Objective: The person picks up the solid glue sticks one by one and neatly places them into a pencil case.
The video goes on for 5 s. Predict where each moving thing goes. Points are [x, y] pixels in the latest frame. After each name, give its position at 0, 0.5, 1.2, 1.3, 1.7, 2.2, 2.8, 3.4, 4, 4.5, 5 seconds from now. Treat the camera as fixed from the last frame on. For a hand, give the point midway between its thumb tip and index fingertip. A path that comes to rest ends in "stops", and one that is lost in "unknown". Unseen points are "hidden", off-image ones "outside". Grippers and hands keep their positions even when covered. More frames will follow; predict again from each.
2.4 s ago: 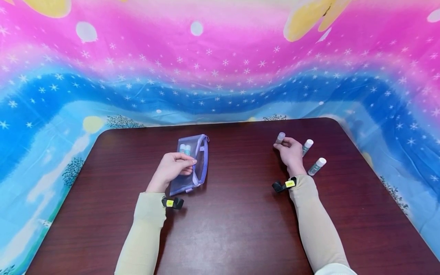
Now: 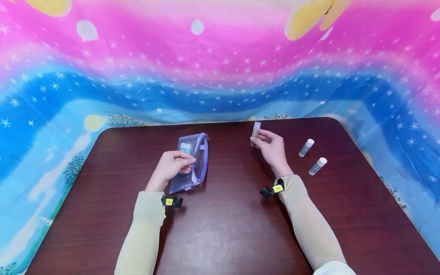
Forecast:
translucent glue stick with pale cap: [255, 133] [247, 135] [233, 139] [232, 139] [224, 140] [216, 145] [209, 148] [206, 149] [202, 153] hidden hidden
right hand: [256, 134] [248, 137] [235, 139] [233, 140] [225, 140] [217, 145] [210, 149] [206, 150] [208, 147] [211, 147] [217, 145]

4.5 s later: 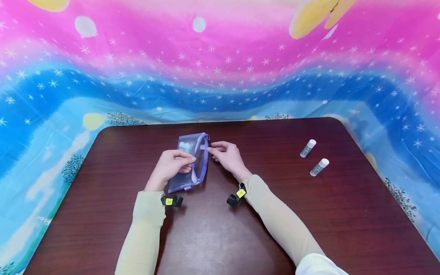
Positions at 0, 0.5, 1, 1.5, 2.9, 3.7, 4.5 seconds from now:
right hand: [211, 146] [218, 145] [225, 143] [231, 143] [250, 138] [258, 143] [267, 143]

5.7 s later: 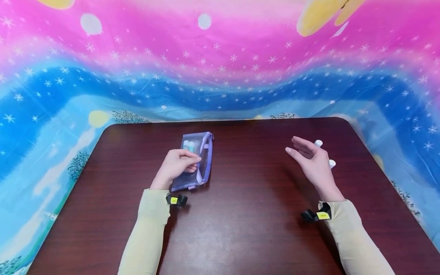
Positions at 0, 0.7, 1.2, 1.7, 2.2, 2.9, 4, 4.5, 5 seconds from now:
right hand: [293, 143] [310, 144] [319, 144] [328, 145] [335, 151] [329, 166] [327, 174] [326, 172] [322, 168]

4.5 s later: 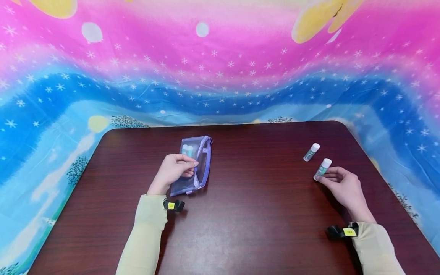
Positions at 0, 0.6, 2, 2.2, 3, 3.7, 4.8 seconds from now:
white glue stick with green label: [322, 170] [318, 165] [289, 155] [284, 154] [270, 152] [253, 151] [227, 155]
right hand: [323, 175] [320, 171] [292, 161] [288, 160] [272, 158] [257, 156] [231, 159]

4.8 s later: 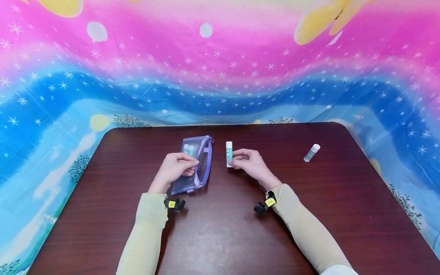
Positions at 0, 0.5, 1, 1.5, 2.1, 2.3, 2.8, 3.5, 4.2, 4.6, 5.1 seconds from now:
white glue stick with green label: [229, 154] [219, 154] [213, 156] [202, 159] stops
right hand: [232, 159] [222, 159] [216, 160] [213, 158] [215, 156] [217, 155] [224, 152] [238, 149] [256, 145] [271, 141] [284, 136]

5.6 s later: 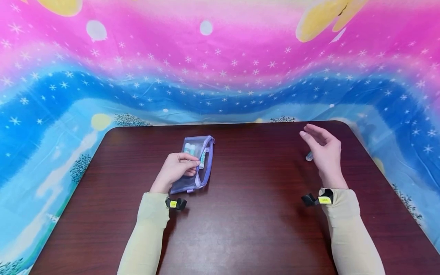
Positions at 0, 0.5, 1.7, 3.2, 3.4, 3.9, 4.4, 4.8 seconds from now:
white glue stick with green label: [310, 156] [310, 156] [310, 156] [314, 151] [314, 150] [309, 147] [304, 144] [298, 143]
right hand: [307, 129] [323, 127] [318, 138] [312, 153] [312, 152] [309, 148] [305, 146] [298, 145]

